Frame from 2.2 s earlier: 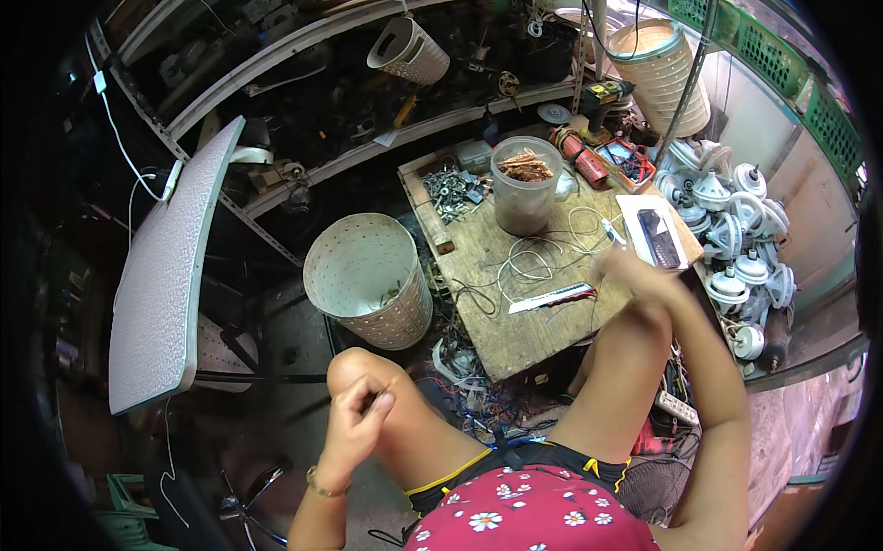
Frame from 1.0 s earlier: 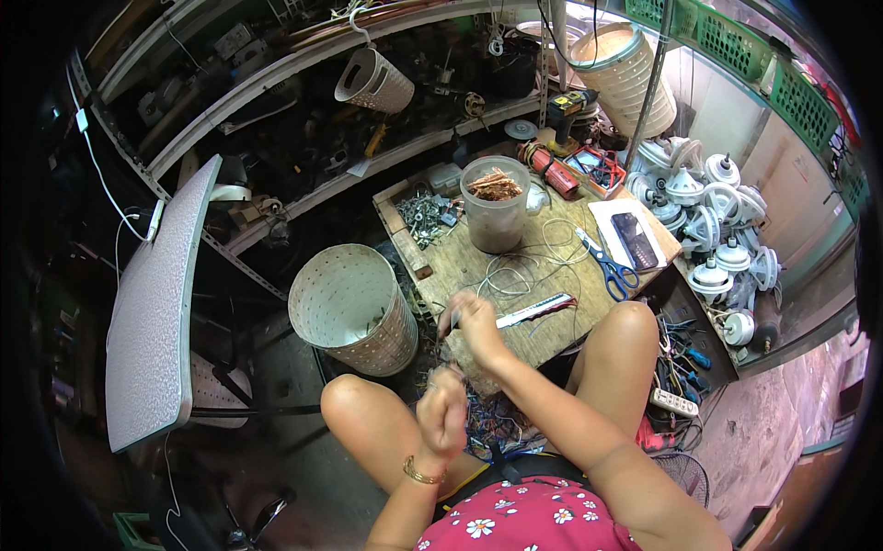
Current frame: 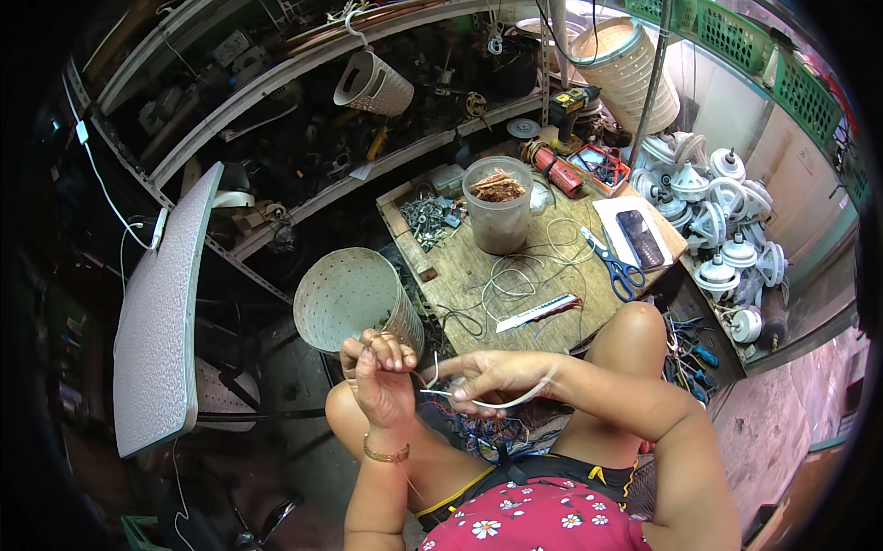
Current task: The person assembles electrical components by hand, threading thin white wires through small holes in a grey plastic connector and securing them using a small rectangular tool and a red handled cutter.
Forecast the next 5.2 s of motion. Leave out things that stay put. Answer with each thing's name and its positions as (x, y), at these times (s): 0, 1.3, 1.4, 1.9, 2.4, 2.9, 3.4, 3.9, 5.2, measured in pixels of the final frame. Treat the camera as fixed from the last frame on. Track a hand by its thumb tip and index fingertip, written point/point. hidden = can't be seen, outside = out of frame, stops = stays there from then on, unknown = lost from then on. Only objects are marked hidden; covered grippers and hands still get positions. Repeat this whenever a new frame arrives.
red-handled utility knife: (538, 313) (538, 313) (538, 313) (518, 317) (490, 335) (485, 328) (457, 323) (454, 324) (459, 335)
thin white wire: (491, 405) (468, 320) (474, 306) (471, 290) (488, 296) (485, 283) (480, 291) (479, 293) (487, 298)
left hand: (364, 346)/(369, 365) (413, 364)/(410, 361) (424, 346)/(423, 346) (433, 327)/(439, 327) (456, 334)/(462, 335) (459, 331)/(460, 331) (455, 336)/(456, 331) (456, 335)/(458, 332) (461, 344)/(465, 342)
right hand: (454, 394)/(426, 387) (528, 283)/(530, 286) (528, 268)/(533, 269) (538, 321)/(533, 309) (478, 322)/(473, 322) (473, 320)/(468, 316) (462, 328)/(460, 323) (464, 328)/(462, 323) (468, 334)/(463, 328)

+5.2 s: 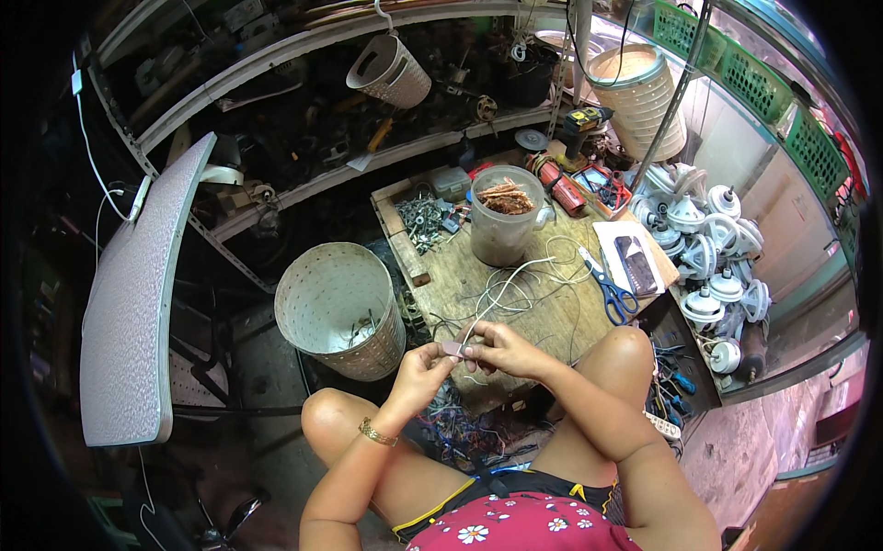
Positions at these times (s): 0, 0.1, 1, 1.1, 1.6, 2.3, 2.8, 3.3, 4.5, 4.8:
red-handled utility knife: (464, 353) (461, 354) (483, 336) (483, 335) (515, 334) (545, 319) (540, 309) (551, 315) stops
thin white wire: (484, 311) (482, 312) (484, 313) (485, 312) (480, 335) (483, 341) (437, 368) (441, 363) hidden hidden
left hand: (455, 358)/(459, 356) (454, 358)/(459, 354) (457, 365)/(458, 366) (457, 365)/(458, 365) (450, 380)/(449, 381) (440, 402)/(440, 407) (415, 376)/(410, 374) (432, 366)/(427, 367) (378, 323)/(370, 342) (425, 290)/(416, 317)
right hand: (464, 348)/(458, 341) (461, 352)/(456, 347) (479, 330)/(475, 328) (479, 328)/(478, 326) (496, 313)/(493, 313) (524, 285)/(522, 285) (525, 280)/(524, 268) (447, 361)/(445, 362) (477, 402)/(471, 382) (435, 338)/(430, 299)

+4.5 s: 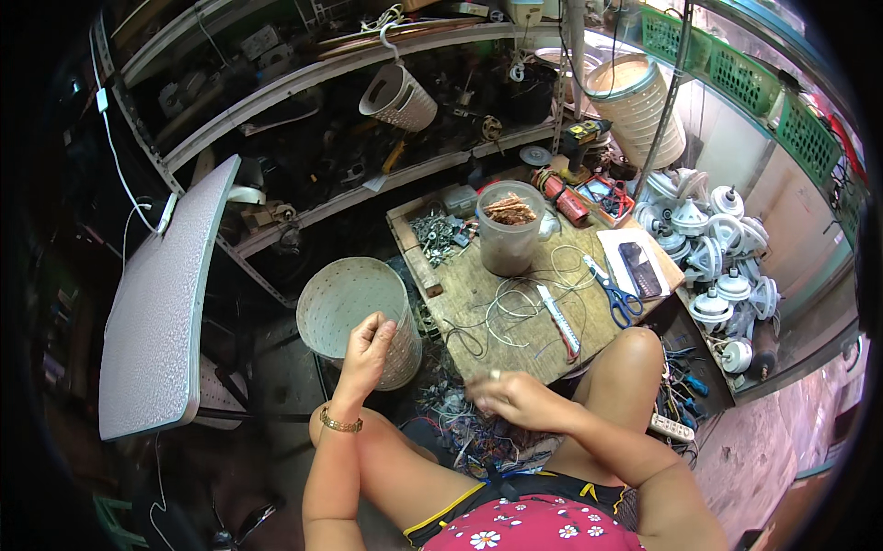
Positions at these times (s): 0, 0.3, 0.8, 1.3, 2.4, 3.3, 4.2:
thin copper strands: hidden (445, 318) (453, 293) (486, 278) (439, 286) hidden hidden
left hand: (395, 323)/(387, 341) (436, 288)/(428, 314) (442, 279)/(445, 271) (458, 273)/(466, 275) (422, 281)/(443, 278) (458, 280)/(464, 261) (453, 285)/(476, 267)
right hand: (486, 396)/(480, 378) (446, 334)/(442, 301) (473, 300)/(474, 296) (488, 264)/(489, 258) (455, 311)/(448, 283) (468, 276)/(462, 249) (450, 286)/(458, 239)

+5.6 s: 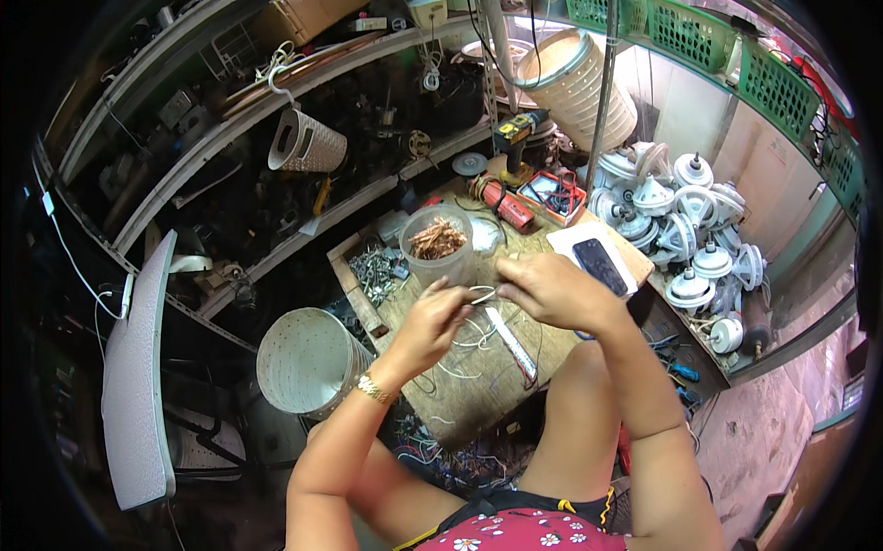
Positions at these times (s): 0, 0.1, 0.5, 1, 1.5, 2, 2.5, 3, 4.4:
red-handled utility knife: (512, 344) (512, 344) (512, 344) (533, 353) (482, 325) (465, 353) (447, 305) (478, 354) (449, 343)
thin white wire: (480, 293) (473, 311) (456, 373) (372, 407) (353, 421) (347, 429) (310, 429) (410, 343) (212, 389)
left hand: (467, 306)/(474, 291) (425, 323)/(429, 317) (424, 423)/(425, 420) (368, 428)/(372, 421) (350, 440)/(354, 437) (347, 446)/(350, 442) (313, 441)/(315, 434) (389, 356)/(398, 352) (219, 407)/(225, 407)
right hand: (510, 291)/(517, 281) (516, 309)/(526, 297) (487, 321)/(489, 317) (513, 329)/(517, 310) (472, 337)/(463, 324) (427, 359)/(430, 359) (440, 323)/(440, 309) (435, 375)/(428, 354) (447, 349)/(431, 347)

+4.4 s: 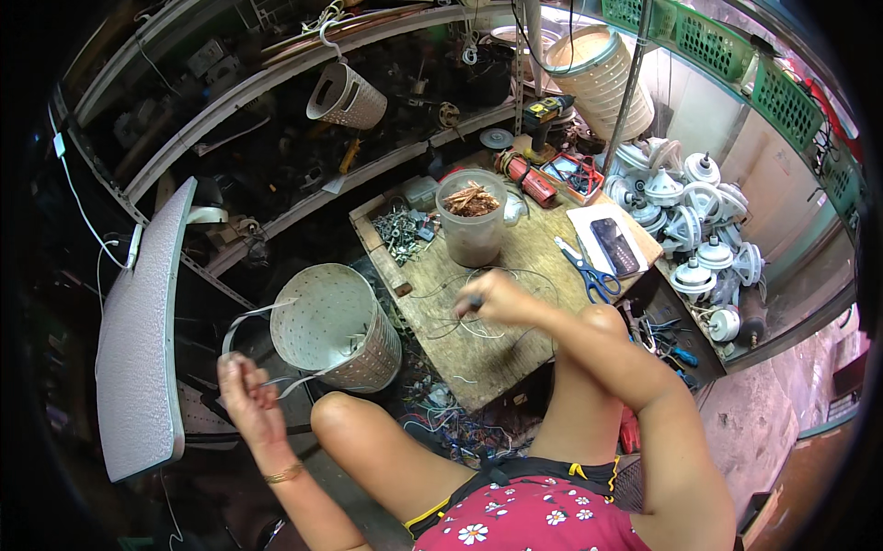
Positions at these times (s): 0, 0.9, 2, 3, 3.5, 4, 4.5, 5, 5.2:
red-handled utility knife: (475, 303) (471, 352) (435, 395) (434, 409) (444, 392) (441, 420) stops
thin white wire: (232, 337) (361, 339) (438, 363) (425, 372) (436, 369) (427, 379) (439, 379) (438, 382) (443, 393)
left hand: (238, 358)/(246, 358) (354, 376)/(365, 377) (425, 411)/(424, 415) (425, 426)/(421, 431) (427, 439)/(423, 443) (431, 440)/(426, 442) (432, 444)/(427, 447) (431, 453)/(426, 457) (430, 453)/(424, 452)
right hand: (478, 306)/(462, 303) (455, 332)/(446, 331) (436, 397)/(429, 392) (434, 405)/(435, 407) (444, 394)/(441, 393) (442, 417)/(439, 416) (445, 418)/(442, 416) (451, 412)/(447, 409) (448, 420)/(447, 419)

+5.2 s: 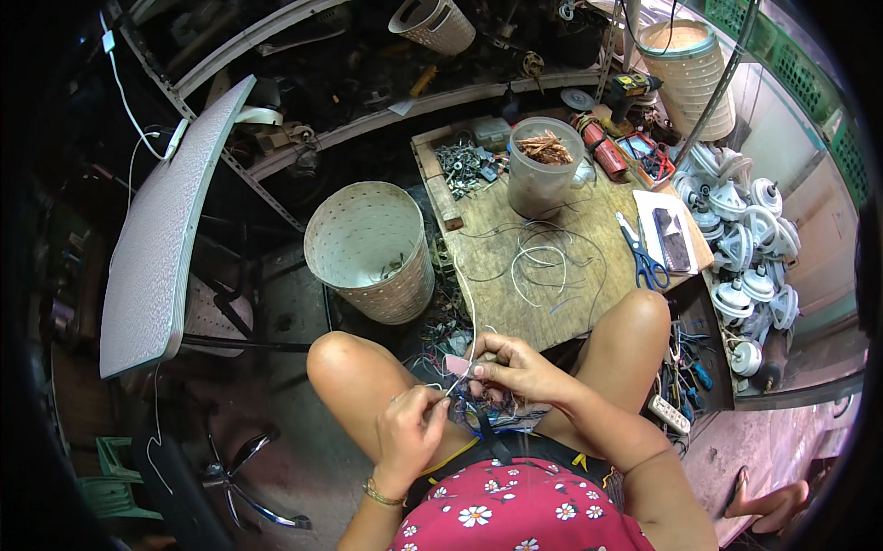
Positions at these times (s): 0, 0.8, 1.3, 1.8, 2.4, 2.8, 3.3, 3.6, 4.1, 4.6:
red-handled utility knife: (469, 369) (584, 251) (554, 249) (544, 253) (552, 400) (567, 423) (518, 387) (523, 384) (546, 391) (560, 398)
white perforated waste basket: (368, 251) (368, 251) (371, 257) (304, 231) (290, 225) stops
thin white wire: (473, 337) (569, 173) (536, 185) (545, 200) (514, 386) (544, 398) (505, 371) (503, 370) (516, 378) (545, 339)
left hand: (443, 400)/(437, 398) (381, 307)/(370, 272) (357, 287)/(359, 285) (287, 274)/(281, 269) (291, 246)/(292, 233) (455, 442)/(449, 431) (481, 447)/(473, 442) (462, 416)/(464, 420) (420, 410)/(410, 415) (462, 377)/(461, 369)
right hand: (473, 368)/(471, 366) (560, 186)/(549, 179) (534, 193)/(527, 189) (531, 209)/(526, 207) (538, 408)/(544, 392) (558, 430)/(560, 419) (515, 387)/(519, 385) (516, 387)/(520, 382) (541, 392)/(545, 387) (552, 362)/(546, 345)

